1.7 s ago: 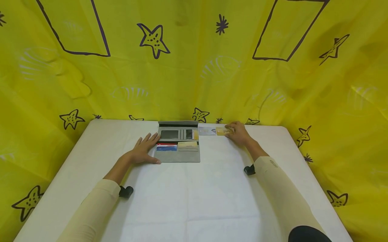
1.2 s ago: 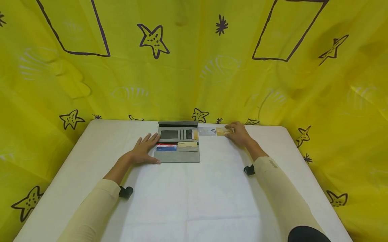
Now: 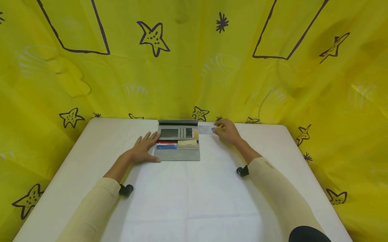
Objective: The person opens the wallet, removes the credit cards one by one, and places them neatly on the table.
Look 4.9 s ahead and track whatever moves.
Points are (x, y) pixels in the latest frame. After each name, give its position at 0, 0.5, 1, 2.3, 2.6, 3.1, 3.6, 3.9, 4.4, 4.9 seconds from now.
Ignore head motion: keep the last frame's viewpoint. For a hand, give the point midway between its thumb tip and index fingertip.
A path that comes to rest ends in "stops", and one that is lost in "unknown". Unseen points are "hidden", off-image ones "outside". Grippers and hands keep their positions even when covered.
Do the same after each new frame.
right hand: (217, 128) (203, 139) (197, 142) (198, 142) (197, 139) (198, 134) (197, 139) stops

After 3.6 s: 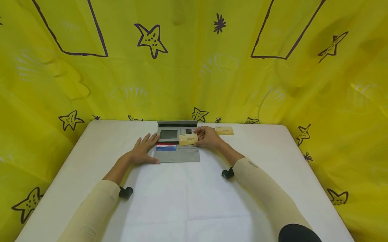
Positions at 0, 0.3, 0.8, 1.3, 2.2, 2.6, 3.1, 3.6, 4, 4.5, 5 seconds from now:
gold credit card: (189, 139) (189, 139) (190, 139) (191, 139) (201, 133) (210, 131) (218, 129) (225, 128) (232, 128) (237, 129) (240, 131)
right hand: (197, 140) (198, 140) (198, 139) (200, 139) (210, 134) (218, 131) (226, 129) (234, 129) (240, 128) (245, 129) (249, 130)

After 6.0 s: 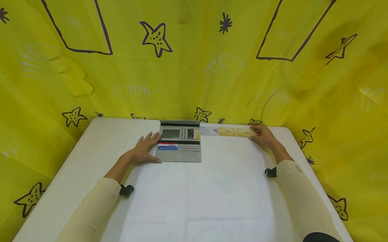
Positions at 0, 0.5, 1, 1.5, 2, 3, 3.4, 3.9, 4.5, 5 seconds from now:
right hand: (253, 132) (252, 133) (252, 133) (252, 133) (252, 132) (248, 128) (241, 129) (231, 131) (221, 133) (211, 135)

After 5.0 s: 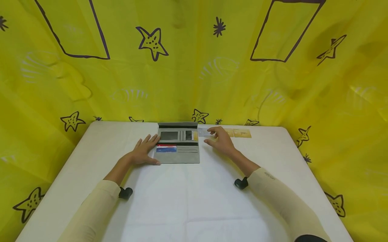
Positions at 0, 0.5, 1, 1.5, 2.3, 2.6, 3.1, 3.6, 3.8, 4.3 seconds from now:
blue credit card: (166, 150) (166, 150) (166, 150) (166, 150) (166, 150) (166, 150) (166, 149) (167, 148) (167, 148) (169, 141)
right hand: (209, 136) (198, 139) (190, 143) (179, 148) (176, 150) (176, 150) (175, 148) (175, 146) (175, 145) (179, 137)

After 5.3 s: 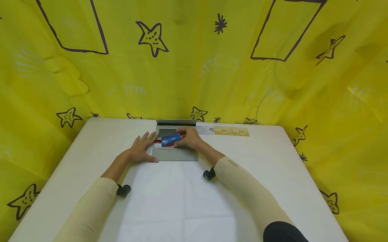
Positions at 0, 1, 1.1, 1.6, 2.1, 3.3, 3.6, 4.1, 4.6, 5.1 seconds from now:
blue credit card: (171, 140) (179, 137) (181, 136) (188, 134) (196, 132) (208, 132) (210, 131) (214, 129) (221, 128) (228, 127)
right hand: (177, 139) (185, 137) (187, 136) (194, 136) (203, 133) (214, 133) (216, 132) (221, 130) (228, 130) (234, 127)

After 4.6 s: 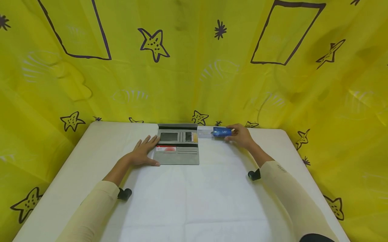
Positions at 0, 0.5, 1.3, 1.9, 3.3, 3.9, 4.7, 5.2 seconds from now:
blue credit card: (222, 132) (229, 130) (238, 130) (243, 131) (256, 136) stops
right hand: (229, 133) (236, 131) (245, 131) (250, 132) (263, 136) (267, 136) stops

